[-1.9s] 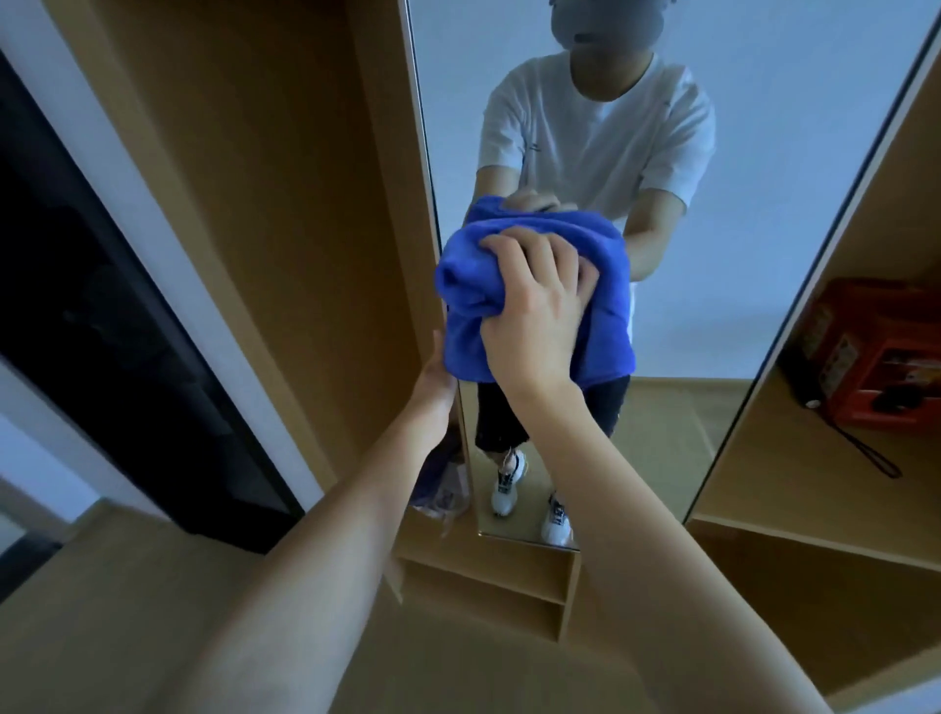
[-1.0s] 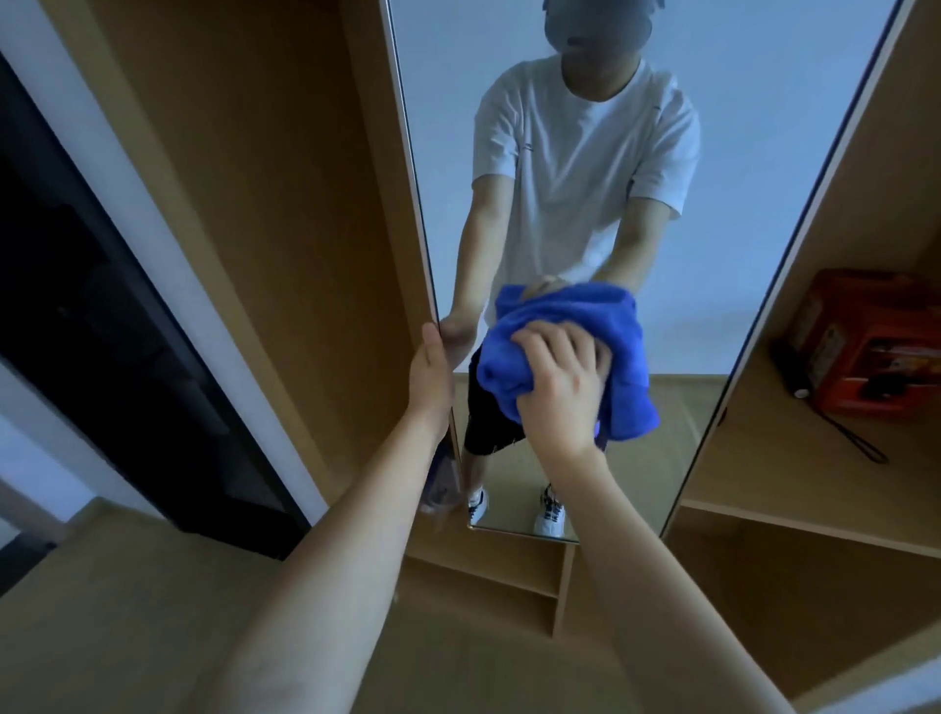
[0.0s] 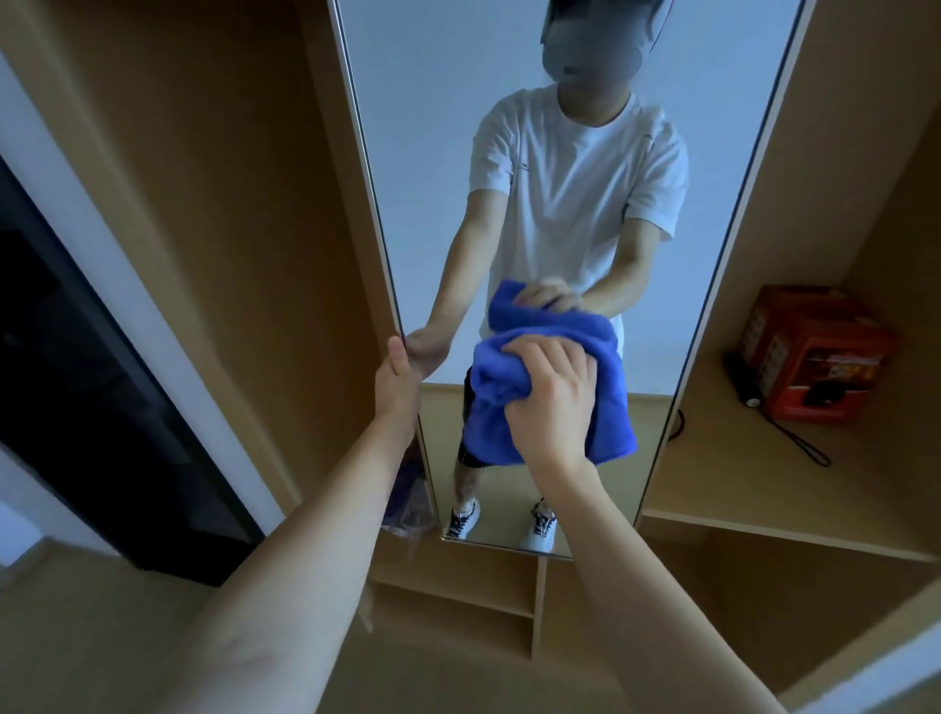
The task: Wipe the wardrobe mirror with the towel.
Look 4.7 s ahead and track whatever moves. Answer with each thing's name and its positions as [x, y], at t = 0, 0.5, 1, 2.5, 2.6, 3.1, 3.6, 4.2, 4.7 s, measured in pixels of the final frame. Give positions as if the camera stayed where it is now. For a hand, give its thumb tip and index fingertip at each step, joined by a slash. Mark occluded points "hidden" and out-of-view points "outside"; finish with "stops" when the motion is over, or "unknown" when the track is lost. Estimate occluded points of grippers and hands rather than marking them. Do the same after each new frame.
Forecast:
blue towel: [548, 395] [582, 402] [620, 366] [612, 410] [600, 392] [576, 428] [539, 399] [507, 365] [471, 394]
left hand: [393, 337]/[406, 345] [394, 337]/[404, 341] [395, 341]/[407, 345] [397, 341]/[409, 346] [397, 342]/[412, 348] [397, 342]/[409, 346] [399, 345]/[413, 350] [401, 344]/[432, 356] [415, 360]/[427, 370]
right hand: [521, 380]/[507, 357] [551, 403]/[541, 379] [584, 356]/[577, 342] [580, 391]/[573, 379] [589, 361]/[583, 339] [546, 426]/[543, 416] [518, 402]/[510, 394] [479, 359]/[470, 351] [448, 374]/[438, 357]

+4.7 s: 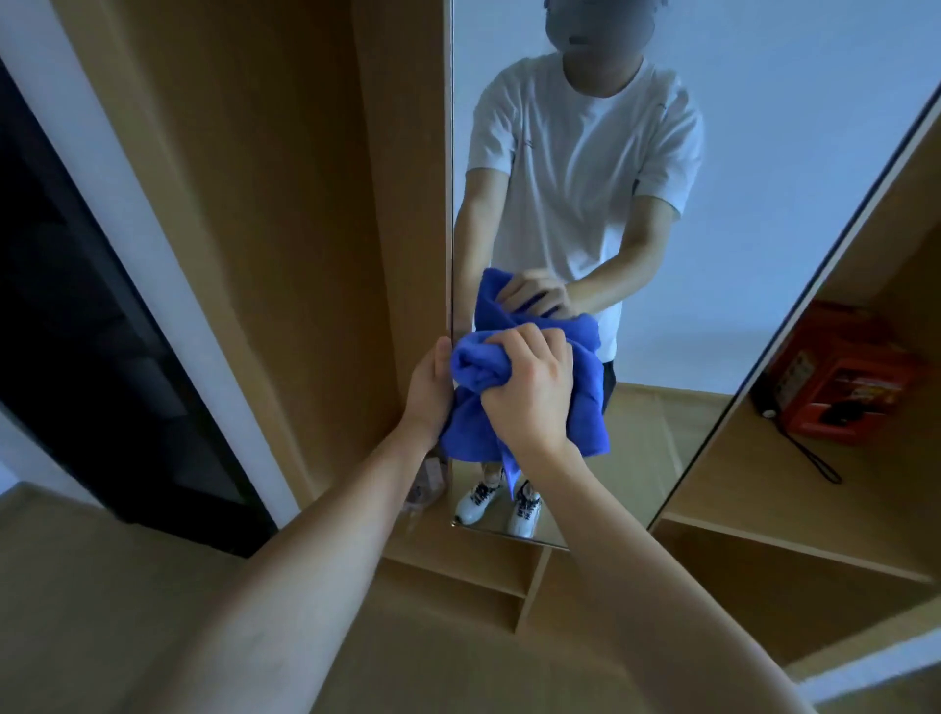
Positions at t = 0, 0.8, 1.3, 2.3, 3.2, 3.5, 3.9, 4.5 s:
blue towel: [526, 395] [516, 361] [507, 438] [507, 411] [507, 425] [518, 485] [507, 430] [500, 430]
left hand: [457, 349]/[469, 361] [452, 359]/[458, 362] [448, 346]/[466, 352] [449, 358]/[456, 385] [451, 363]/[458, 385] [447, 364]/[454, 384] [448, 383]/[453, 395] [445, 388]/[454, 392]
right hand: [503, 371]/[494, 353] [487, 352]/[471, 340] [476, 450]/[468, 443] [492, 404]/[478, 373] [484, 427]/[478, 400] [491, 483]/[482, 464] [488, 428]/[477, 399] [495, 419]/[484, 386]

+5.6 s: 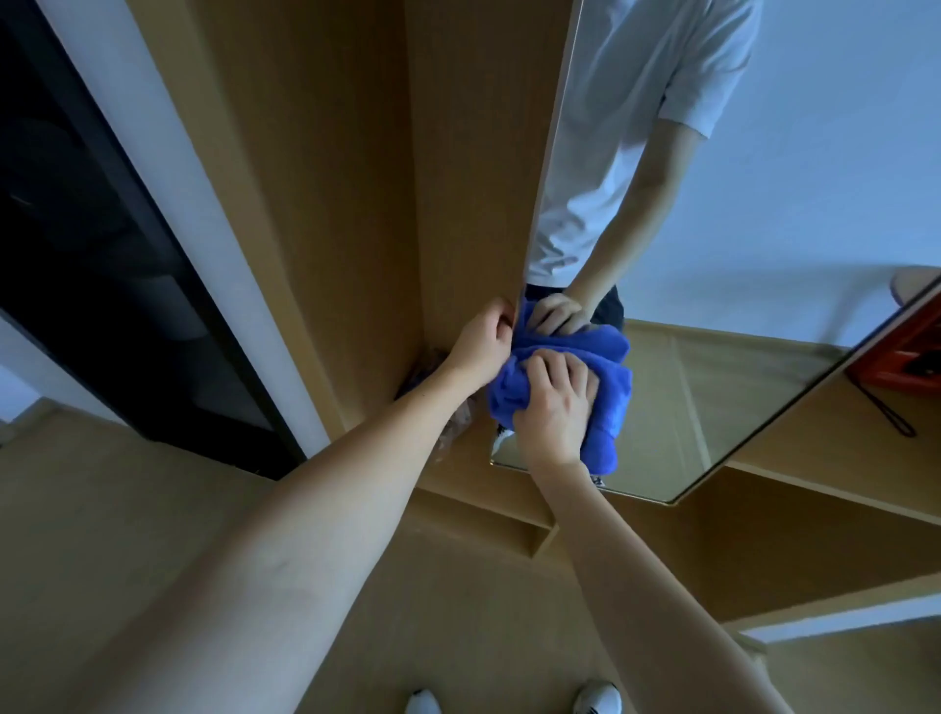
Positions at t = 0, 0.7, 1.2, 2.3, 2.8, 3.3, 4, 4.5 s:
blue towel: [560, 400] [562, 422] [564, 402] [572, 467] [596, 416] [633, 394] [698, 382] [688, 432]
left hand: [504, 325]/[510, 330] [498, 327]/[510, 327] [496, 338]/[507, 342] [494, 332]/[504, 327] [494, 332]/[505, 332] [498, 332]/[507, 329] [499, 329]/[495, 327] [504, 329]/[491, 324]
right hand: [533, 398]/[529, 373] [538, 427]/[528, 399] [572, 380]/[569, 351] [548, 456]/[541, 435] [598, 405]/[592, 382] [646, 369]/[643, 348] [711, 354]/[711, 326] [674, 393]/[667, 381]

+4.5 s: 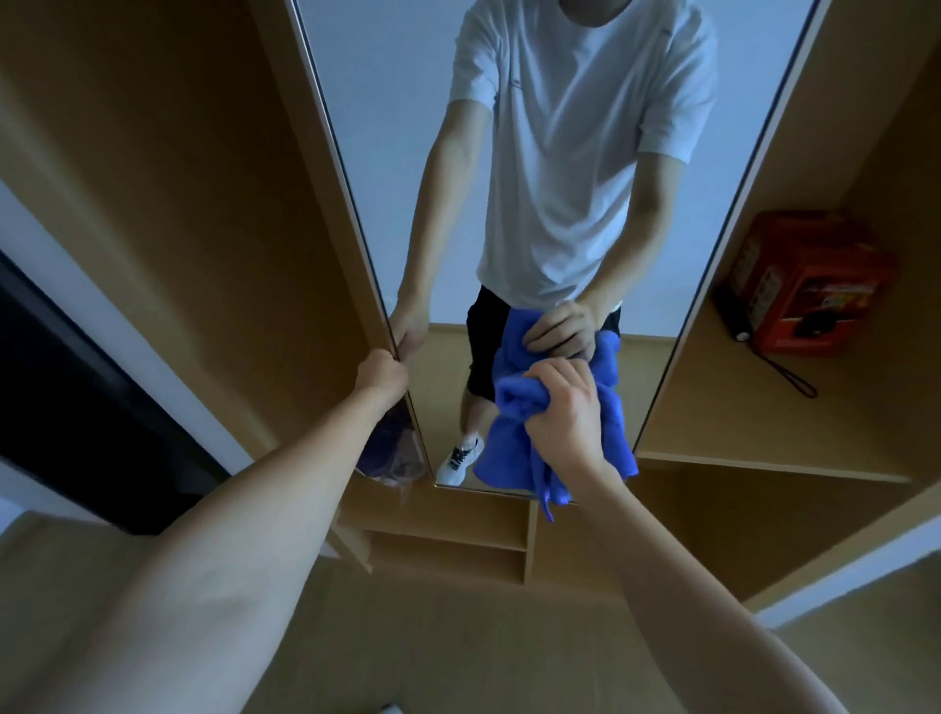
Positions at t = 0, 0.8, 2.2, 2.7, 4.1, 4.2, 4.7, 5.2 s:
blue towel: [556, 433] [593, 396] [631, 365] [613, 434] [660, 301] [645, 342] [656, 316] [621, 438]
left hand: [397, 366]/[390, 362] [397, 368]/[387, 361] [402, 382]/[393, 381] [396, 377]/[390, 372] [397, 381]/[391, 381] [398, 384]/[394, 384] [400, 394]/[393, 387] [397, 386]/[390, 385]
right hand: [540, 399]/[527, 390] [611, 378]/[603, 347] [657, 333]/[660, 313] [620, 397]/[616, 384] [681, 244]/[695, 237] [661, 292]/[674, 285] [679, 259]/[695, 254] [616, 395]/[619, 385]

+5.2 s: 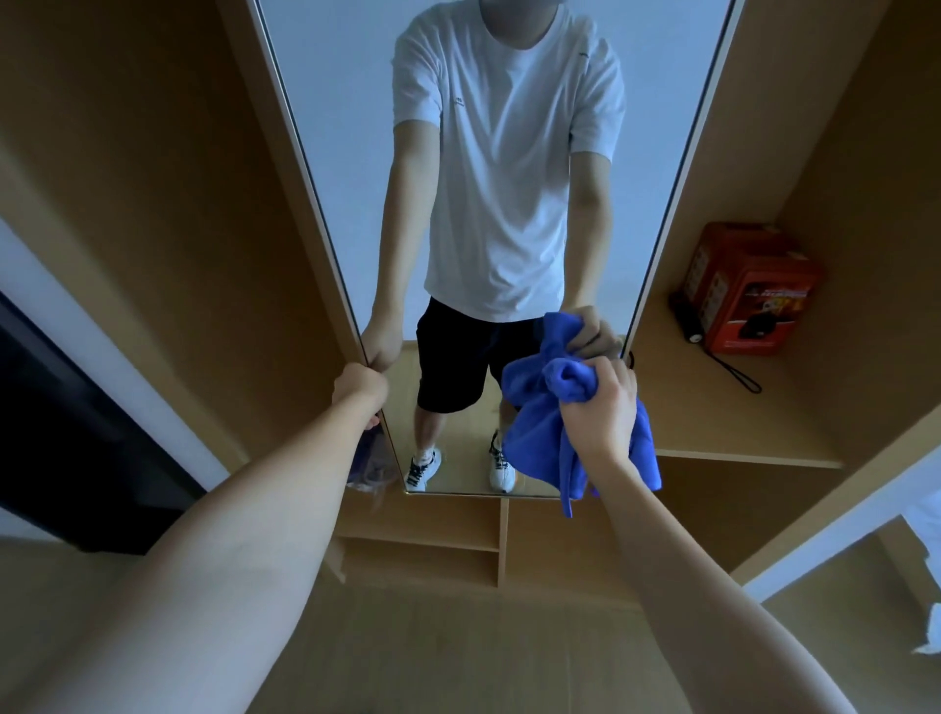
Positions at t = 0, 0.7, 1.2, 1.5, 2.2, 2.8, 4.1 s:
blue towel: [578, 428] [572, 458] [557, 450] [558, 433] [493, 439] [388, 457] [375, 470]
left hand: [366, 387]/[359, 386] [364, 387]/[358, 379] [365, 388]/[360, 380] [366, 387]/[358, 376] [372, 403]/[368, 393] [367, 403]/[370, 396] [370, 420]/[376, 420]
right hand: [573, 389]/[575, 379] [575, 428]/[580, 420] [580, 424]/[598, 417] [589, 411]/[601, 403] [524, 416]/[540, 413] [399, 429]/[403, 419] [393, 442]/[387, 438]

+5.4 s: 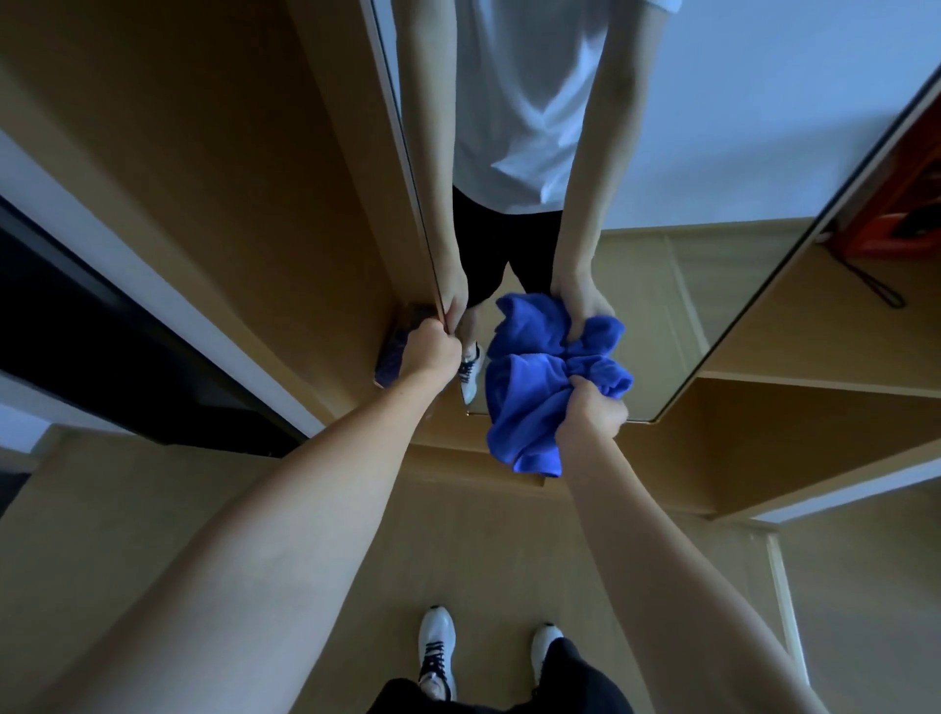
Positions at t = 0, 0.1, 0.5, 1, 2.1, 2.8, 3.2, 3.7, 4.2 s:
blue towel: [547, 405] [522, 394] [528, 405] [587, 406] [644, 411] [702, 360] [671, 396] [660, 401] [635, 428]
left hand: [444, 335]/[440, 339] [444, 335]/[440, 339] [441, 331]/[437, 336] [445, 336]/[435, 331] [535, 397]/[520, 384] [581, 395]/[581, 405] [577, 402]/[570, 415] [579, 412]/[572, 418] [566, 418]/[563, 422]
right hand: [569, 380]/[578, 388] [550, 370]/[558, 381] [550, 376]/[559, 387] [609, 375]/[615, 386] [672, 377]/[679, 385] [749, 315]/[760, 318] [704, 362]/[717, 361] [692, 371]/[709, 367] [664, 397]/[680, 398]

